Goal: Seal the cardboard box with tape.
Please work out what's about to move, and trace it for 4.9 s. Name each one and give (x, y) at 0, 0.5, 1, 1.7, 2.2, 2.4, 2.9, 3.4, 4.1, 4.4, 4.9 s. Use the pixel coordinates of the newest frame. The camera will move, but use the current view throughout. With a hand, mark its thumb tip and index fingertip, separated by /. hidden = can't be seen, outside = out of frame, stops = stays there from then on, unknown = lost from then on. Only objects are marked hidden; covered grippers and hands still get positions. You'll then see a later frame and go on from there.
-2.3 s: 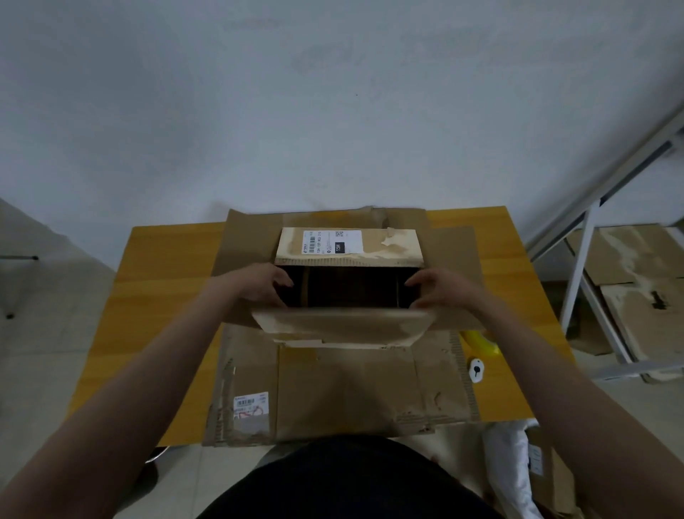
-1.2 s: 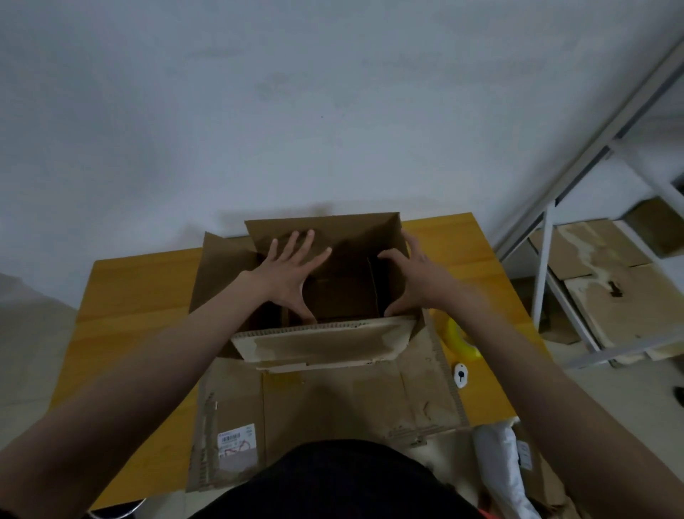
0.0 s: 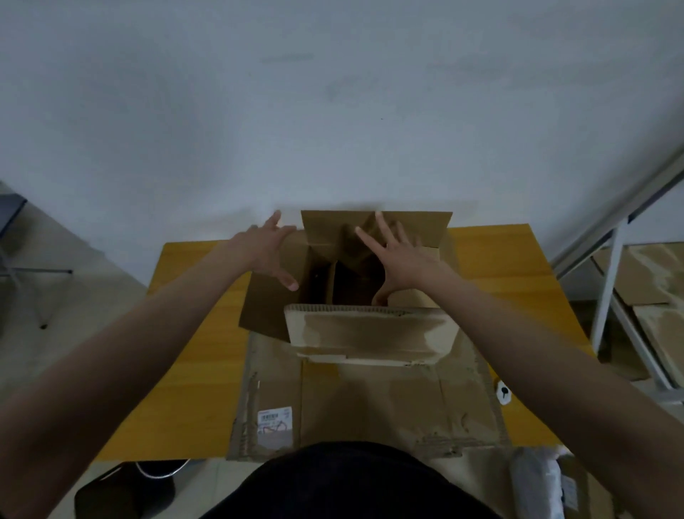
small cardboard box with white shipping label: (369, 293) (373, 292) (370, 296) (371, 298) (369, 301) (369, 301) (378, 299) (509, 245) (535, 264) stops
left hand: (295, 289)/(292, 224) (335, 277)/(326, 248) (355, 315)/(344, 294) (354, 278)/(359, 224) (357, 329)/(346, 277) (346, 317)/(331, 273) (353, 311)/(336, 265) (490, 257)/(469, 207) (533, 259)/(524, 215) (522, 283)/(534, 224) (521, 243)/(539, 221)
right hand: (372, 303)/(358, 227) (361, 347)/(344, 267) (387, 324)/(391, 288) (412, 324)/(429, 287) (410, 313)/(427, 274) (414, 308)/(423, 278) (418, 298)/(437, 269) (568, 233)/(588, 210) (600, 266)/(613, 255) (601, 240)/(618, 227) (608, 249)/(632, 249)

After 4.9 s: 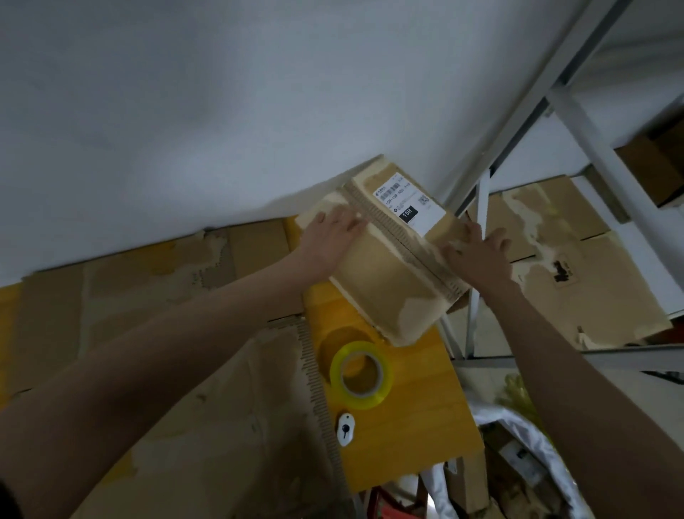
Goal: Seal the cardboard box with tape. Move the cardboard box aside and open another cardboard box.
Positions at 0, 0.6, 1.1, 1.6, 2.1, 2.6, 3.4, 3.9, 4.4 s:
large worn cardboard box: (187, 385) (187, 385) (187, 385) (187, 385) (170, 395) (176, 391) (103, 418) outside outside
left hand: (341, 249)/(361, 214) (316, 256)/(325, 215) (164, 372)/(149, 334) (188, 414)/(176, 383) (292, 403)/(259, 368) (236, 406)/(217, 372) outside unknown
right hand: (441, 242)/(473, 230) (411, 270)/(423, 235) (269, 348)/(263, 309) (294, 380)/(297, 347) (264, 375)/(267, 353) (286, 384)/(300, 360) (212, 433)/(225, 418) (164, 412)/(225, 376) outside

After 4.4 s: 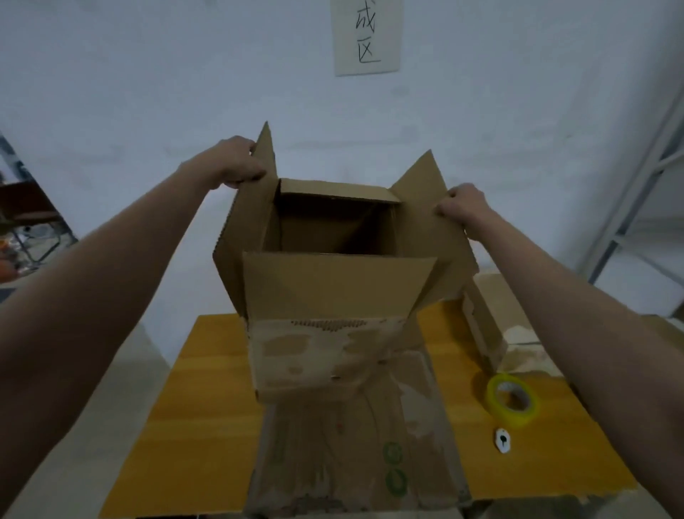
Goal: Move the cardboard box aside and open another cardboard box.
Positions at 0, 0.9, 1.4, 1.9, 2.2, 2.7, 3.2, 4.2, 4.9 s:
large worn cardboard box: (337, 294) (369, 311) (371, 313) (373, 312) (369, 311) stops
left hand: (256, 172)/(256, 169) (282, 224)/(278, 220) (330, 257)/(330, 260) (340, 263)/(332, 256) (341, 278)/(344, 264) (334, 261)/(322, 232) (358, 273)/(339, 225) (314, 220)/(293, 166) (358, 261)/(338, 240)
right hand: (438, 208)/(443, 210) (480, 230)/(488, 219) (487, 228)/(486, 212) (487, 220)/(479, 202) (471, 211)/(468, 188) (394, 228)/(403, 208) (437, 208)/(435, 201) (373, 272)/(382, 246) (402, 259)/(406, 245)

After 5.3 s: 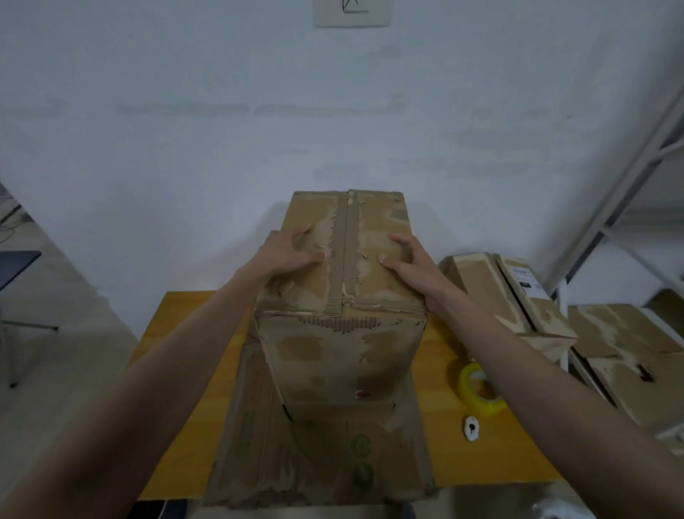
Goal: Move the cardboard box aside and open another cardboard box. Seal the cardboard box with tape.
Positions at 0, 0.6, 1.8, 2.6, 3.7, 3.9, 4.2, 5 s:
large worn cardboard box: (342, 305) (344, 284) (339, 280) stops
yellow roll of packing tape: (483, 388) (483, 388) (483, 388) (483, 388) (518, 378) (520, 376) (500, 376) (457, 396)
left hand: (333, 251)/(309, 226) (334, 227)/(311, 210) (494, 280)/(498, 242) (459, 377)/(450, 346) (497, 349)/(505, 339) (497, 356)/(506, 344) (476, 360)/(484, 352) (453, 365)/(454, 365)
right hand: (378, 252)/(389, 236) (377, 226)/(386, 216) (518, 291)/(521, 258) (515, 402)/(511, 378) (539, 413)/(536, 393) (544, 415)/(543, 396) (523, 419)/(522, 397) (500, 430)/(485, 405)

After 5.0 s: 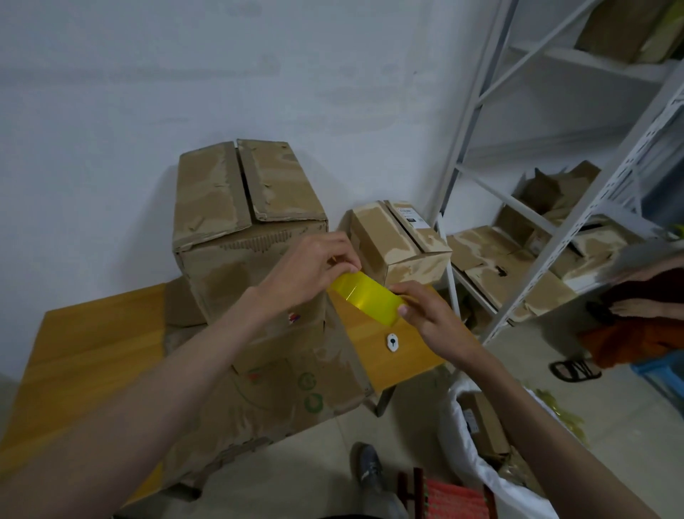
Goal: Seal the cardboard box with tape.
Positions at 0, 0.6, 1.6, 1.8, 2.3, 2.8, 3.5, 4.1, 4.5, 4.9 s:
yellow roll of packing tape: (368, 296) (367, 286) (331, 221) (320, 167) (272, 151) (250, 165) (257, 175) (256, 175) (243, 153) (236, 149)
left hand: (357, 267)/(358, 266) (333, 251)/(335, 256) (281, 188)/(284, 171) (269, 124)/(273, 118) (224, 85)/(211, 68) (225, 119)/(216, 102) (232, 136)/(234, 128) (234, 148)/(236, 144) (233, 141)/(242, 145) (225, 152)/(239, 148)
right hand: (400, 307)/(387, 292) (396, 283)/(382, 277) (354, 183)/(336, 196) (340, 127)/(329, 146) (254, 131)/(267, 118) (191, 109)/(233, 124) (205, 137)/(232, 126) (207, 135)/(222, 125) (215, 145)/(239, 129) (211, 141)/(230, 123)

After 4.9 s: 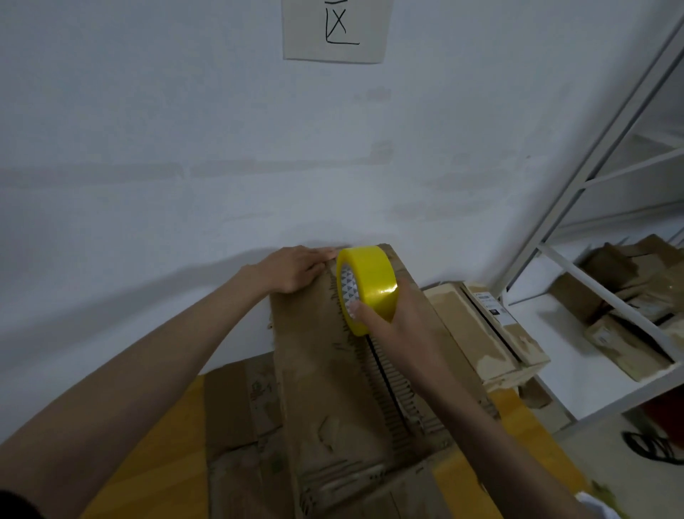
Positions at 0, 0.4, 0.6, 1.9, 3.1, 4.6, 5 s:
yellow roll of packing tape: (367, 289) (364, 290) (387, 308) (402, 363) (444, 423) outside outside
left hand: (322, 263)/(336, 253) (321, 266)/(338, 255) (319, 264)/(342, 251) (346, 332)/(368, 303) (385, 412)/(404, 356) (381, 415)/(401, 355) (395, 411)/(406, 349)
right hand: (352, 298)/(375, 268) (351, 286)/(363, 278) (370, 273)/(383, 292) (388, 388)/(408, 359) (442, 467)/(469, 412) outside outside

